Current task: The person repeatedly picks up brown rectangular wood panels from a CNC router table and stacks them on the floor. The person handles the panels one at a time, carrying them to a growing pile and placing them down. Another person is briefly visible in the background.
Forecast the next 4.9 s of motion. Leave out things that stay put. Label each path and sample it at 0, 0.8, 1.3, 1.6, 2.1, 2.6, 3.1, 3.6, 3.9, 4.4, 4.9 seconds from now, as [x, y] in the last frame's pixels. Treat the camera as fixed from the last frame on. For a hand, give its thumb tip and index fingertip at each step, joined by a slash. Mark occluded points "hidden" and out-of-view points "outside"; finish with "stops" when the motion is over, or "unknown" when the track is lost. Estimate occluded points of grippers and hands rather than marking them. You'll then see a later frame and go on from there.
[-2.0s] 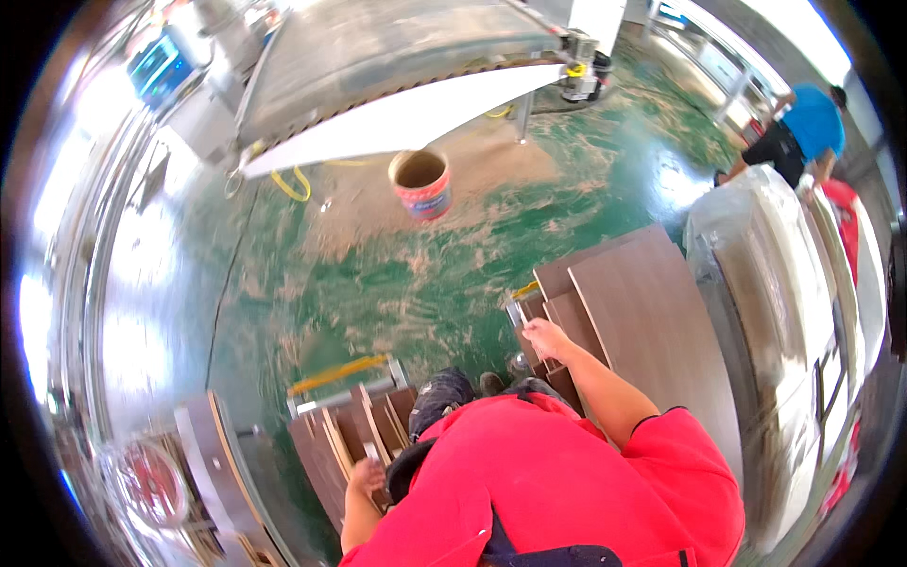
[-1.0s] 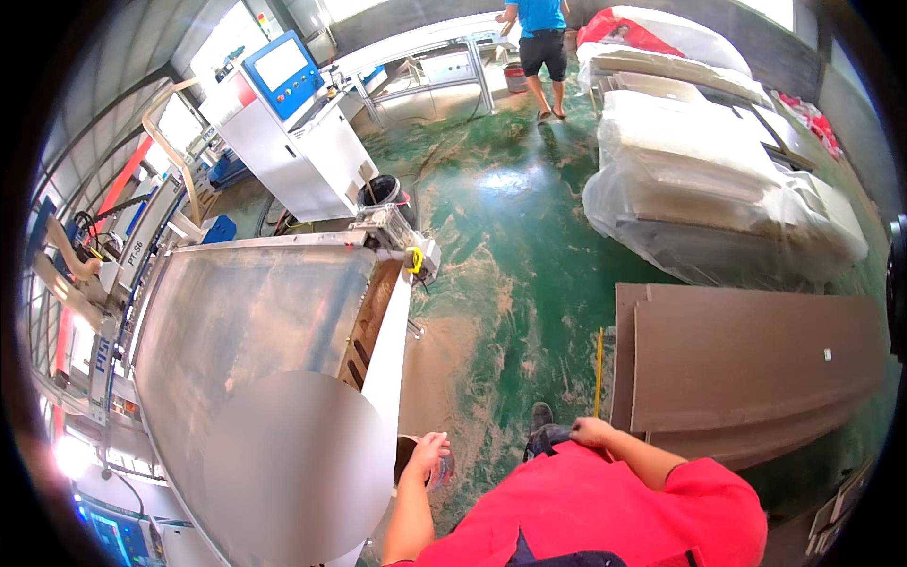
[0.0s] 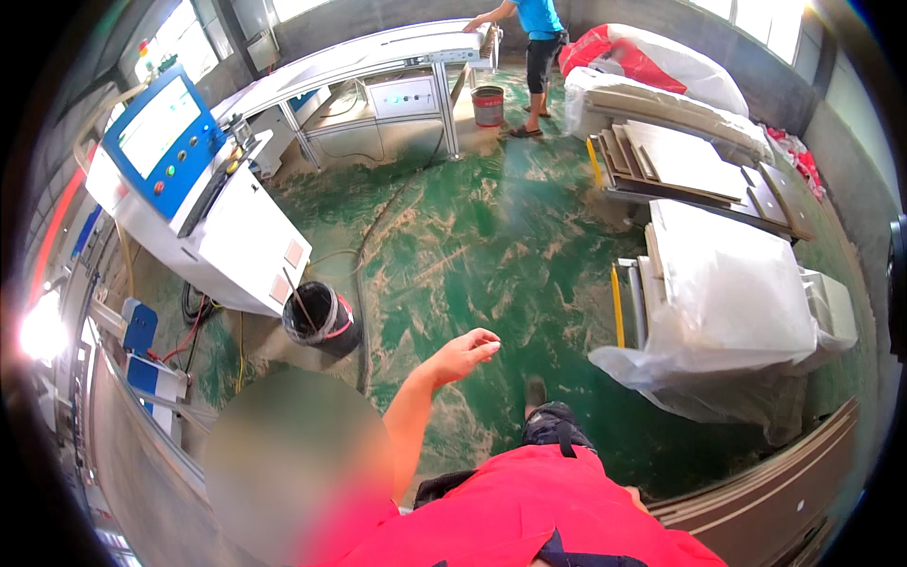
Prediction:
left hand: [495, 344]/[496, 343] [344, 299]/[347, 309] [362, 126]/[363, 130] [332, 127]/[333, 131] [301, 127]/[303, 129] [296, 88]/[297, 90] [289, 86]/[283, 89] [293, 82]/[288, 88] [291, 81]/[286, 86] [289, 87]/[285, 92] [288, 88]/[289, 96]
right hand: [615, 494]/[618, 497] [483, 172]/[484, 176] [478, 205]/[478, 208] [431, 141]/[433, 142] [359, 79]/[359, 80] [365, 61]/[368, 60] [365, 64]/[371, 62] [372, 62]/[380, 61] [371, 60]/[378, 58] [367, 63]/[372, 62] [372, 63]/[375, 70]

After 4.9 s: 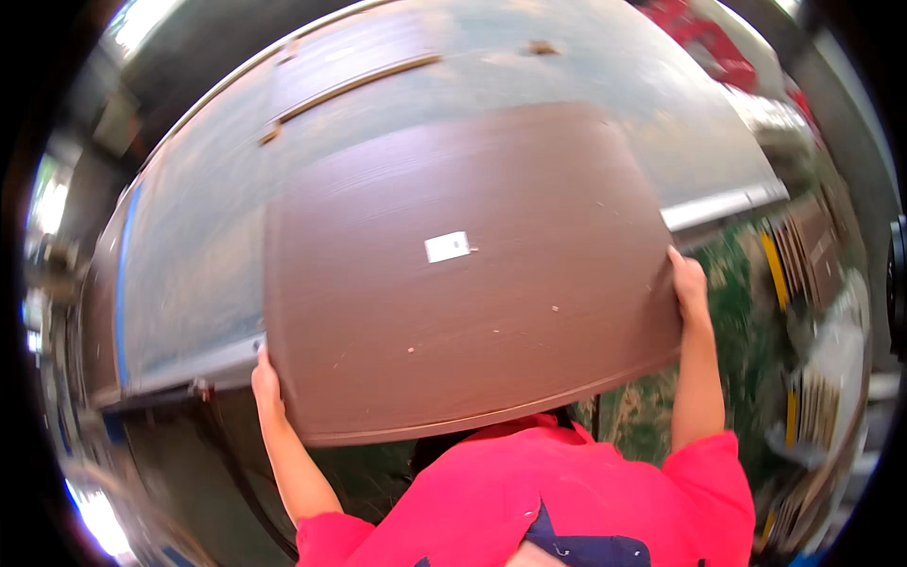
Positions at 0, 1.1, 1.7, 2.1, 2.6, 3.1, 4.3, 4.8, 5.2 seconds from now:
large brown wood panel with a groove: [461, 269] [746, 379] [729, 406] [764, 402] [779, 392] [794, 382] [845, 294] [845, 270] [843, 264]
left hand: [261, 346]/[278, 352] [794, 241]/[774, 224] [771, 317]/[761, 301] [789, 322]/[782, 309] [796, 306]/[787, 294] [792, 296]/[781, 289] [813, 248]/[802, 257] [813, 244]/[807, 254] [818, 264]/[810, 274]
right hand: [673, 249]/[671, 266] [661, 492]/[650, 488] [632, 509]/[620, 507] [681, 506]/[669, 507] [726, 490]/[715, 492] [761, 479]/[751, 486] [855, 334]/[849, 344] [858, 294]/[855, 305] [854, 270]/[852, 277]

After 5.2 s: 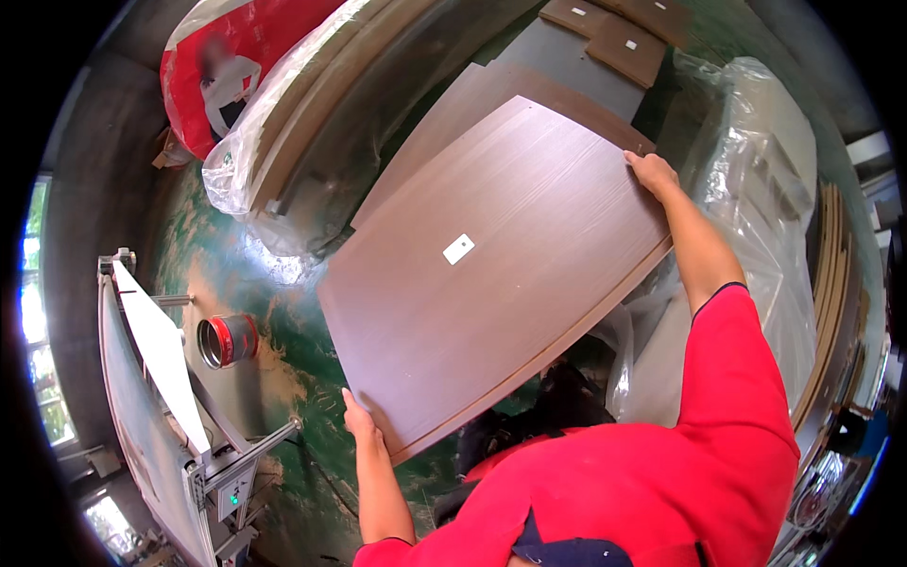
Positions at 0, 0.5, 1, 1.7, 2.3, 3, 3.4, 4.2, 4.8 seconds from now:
large brown wood panel with a groove: [478, 266] [499, 227] [503, 218] [471, 231] [471, 232] [471, 233] [486, 235] [495, 222] [499, 218]
narrow brown wood panel: [592, 118] hidden hidden [536, 337] [556, 257] [603, 274] [689, 279] [721, 278] [698, 274]
left hand: [343, 390]/[362, 393] [389, 374]/[405, 384] [397, 367]/[411, 381] [382, 368]/[396, 382] unknown
right hand: [630, 154]/[647, 166] [607, 113]/[624, 130] [602, 112]/[614, 121] [580, 253]/[602, 257] [581, 263]/[604, 266] [636, 277]/[634, 266] [733, 307]/[737, 299] [777, 303]/[775, 290] [762, 299]/[762, 288]

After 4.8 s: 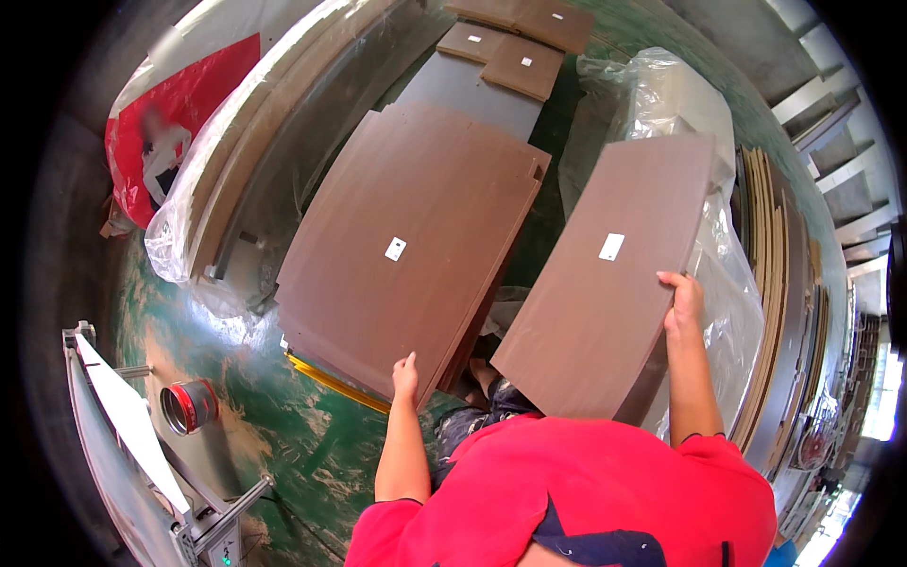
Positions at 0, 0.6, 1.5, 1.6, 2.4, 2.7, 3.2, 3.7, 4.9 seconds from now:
large brown wood panel with a groove: [405, 252] [356, 228] stops
narrow brown wood panel: [607, 266] [576, 210] [473, 149] [462, 153] [431, 294] [437, 280] [429, 249] stops
left hand: [412, 353]/[406, 359] [480, 287]/[481, 308] [398, 309]/[421, 324] [389, 322]/[414, 337] [323, 359]/[333, 379] [331, 316]/[336, 341] [322, 277]/[314, 292] [424, 444]/[430, 449] [368, 558]/[372, 554]
right hand: [662, 275]/[663, 265] [663, 220]/[658, 206] [564, 121]/[533, 128] [555, 123]/[523, 132] [504, 275]/[483, 283] [509, 267]/[490, 274] [484, 291]/[485, 299] [545, 286]/[547, 286] [350, 436]/[352, 431]

